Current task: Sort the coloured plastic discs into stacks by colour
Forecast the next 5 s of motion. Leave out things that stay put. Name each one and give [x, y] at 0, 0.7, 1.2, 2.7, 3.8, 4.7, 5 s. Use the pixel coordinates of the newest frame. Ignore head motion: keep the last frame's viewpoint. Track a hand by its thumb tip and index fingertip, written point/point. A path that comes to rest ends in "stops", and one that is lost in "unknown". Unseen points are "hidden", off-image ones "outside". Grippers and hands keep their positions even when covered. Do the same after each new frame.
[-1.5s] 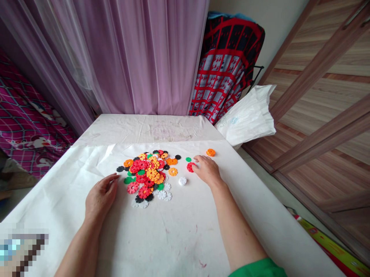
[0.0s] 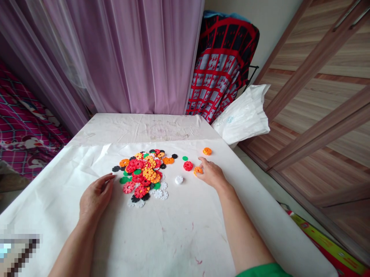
white plastic disc: [164, 195] [164, 195] [164, 195] [183, 177] hidden hidden hidden
white plastic disc: [158, 194] [158, 194] [158, 194] [158, 194] [158, 193] [181, 177] [180, 178]
left hand: [110, 180]/[115, 177] [110, 180]/[115, 177] [110, 181]/[115, 177] [125, 198]/[122, 187] stops
right hand: [199, 173]/[198, 160] [198, 174]/[196, 163] [199, 170]/[197, 163] [182, 180]/[184, 171] [161, 195]/[158, 189] [182, 179]/[183, 171] [190, 183]/[185, 183]

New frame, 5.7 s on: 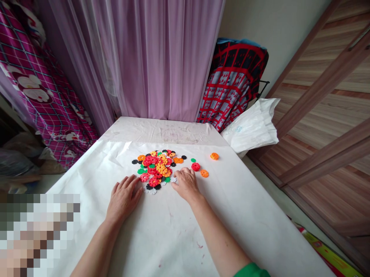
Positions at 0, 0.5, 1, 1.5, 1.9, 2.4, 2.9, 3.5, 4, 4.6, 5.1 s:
white plastic disc: [173, 180] [187, 175] [187, 175] [187, 176] [187, 176] [187, 176] hidden hidden hidden hidden hidden
orange plastic disc: hidden hidden hidden hidden hidden hidden [163, 166] [170, 162] [208, 170] [205, 173] [206, 173]
right hand: [173, 181]/[173, 178] [191, 174]/[191, 170] [189, 177]/[188, 173] [197, 177]/[194, 178] [158, 200]/[156, 197] [164, 183]/[161, 180] [167, 175]/[165, 172] [169, 165]/[171, 159] [208, 173]/[213, 166] [204, 175]/[207, 168] [205, 176]/[206, 168]

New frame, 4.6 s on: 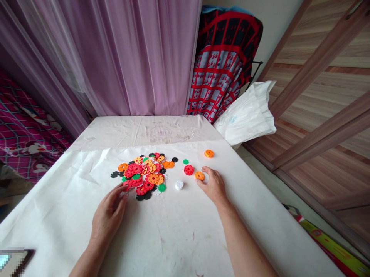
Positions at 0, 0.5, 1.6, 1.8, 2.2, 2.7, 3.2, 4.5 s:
orange plastic disc: [153, 178] [153, 178] [153, 178] [153, 178] [153, 178] [179, 169] [201, 176] [200, 176]
orange plastic disc: [159, 179] [159, 179] [159, 179] [159, 179] [159, 179] [159, 179] [159, 179] [159, 187]
right hand: [199, 178]/[202, 169] [201, 178]/[201, 169] [206, 179]/[204, 171] [175, 181]/[172, 179] [153, 183]/[153, 177] [182, 167]/[179, 167] [203, 171]/[203, 173] [159, 190]/[160, 181]

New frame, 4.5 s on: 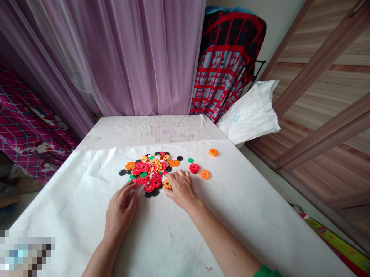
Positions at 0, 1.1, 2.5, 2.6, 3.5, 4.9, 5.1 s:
orange plastic disc: [168, 184] [207, 173] hidden hidden hidden hidden hidden
stack of orange discs: hidden hidden [205, 173] [206, 173] [214, 149] stops
left hand: [134, 193]/[136, 186] [134, 193]/[135, 186] [128, 196]/[131, 189] [129, 196]/[131, 189] [129, 197]/[129, 191] [136, 204]/[140, 193] [140, 196]/[139, 183]
right hand: [165, 187]/[166, 179] [207, 176]/[206, 168] [204, 175]/[203, 166] [203, 175]/[204, 165] [211, 152]/[215, 144] [196, 200]/[190, 200] [196, 197]/[190, 197]

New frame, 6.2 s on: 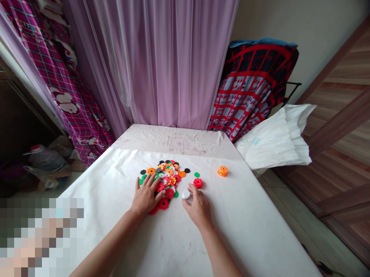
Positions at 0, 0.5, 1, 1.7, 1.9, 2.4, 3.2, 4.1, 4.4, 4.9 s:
red plastic disc: [164, 203] [164, 203] [164, 203] [164, 201] [163, 201] [174, 207] [173, 210] [202, 180] [201, 179] [198, 181]
left hand: [164, 191]/[162, 178] [158, 204]/[153, 186] [151, 205]/[147, 187] [144, 206]/[146, 191] [149, 219]/[144, 196] [160, 203]/[160, 188] [133, 197]/[134, 184] stops
right hand: [186, 199]/[188, 185] [193, 196]/[195, 185] [182, 207]/[176, 203] [164, 203]/[165, 196] [163, 203]/[163, 198] [173, 211]/[174, 205] [177, 211]/[174, 210] [202, 183]/[204, 176] [200, 183]/[201, 176] [202, 181]/[200, 178]

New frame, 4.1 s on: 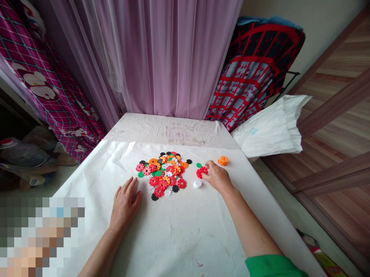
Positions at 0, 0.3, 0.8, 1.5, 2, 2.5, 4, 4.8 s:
red plastic disc: [182, 183] [182, 183] [182, 183] [182, 182] [203, 169] [202, 170] stops
red plastic disc: hidden hidden hidden hidden hidden hidden [175, 186] [185, 178]
right hand: [205, 173]/[206, 166] [202, 173]/[203, 166] [205, 171]/[202, 168] [181, 187]/[181, 181] [204, 172]/[202, 167] [202, 173]/[201, 169] [176, 196]/[174, 194] [185, 182]/[184, 174]

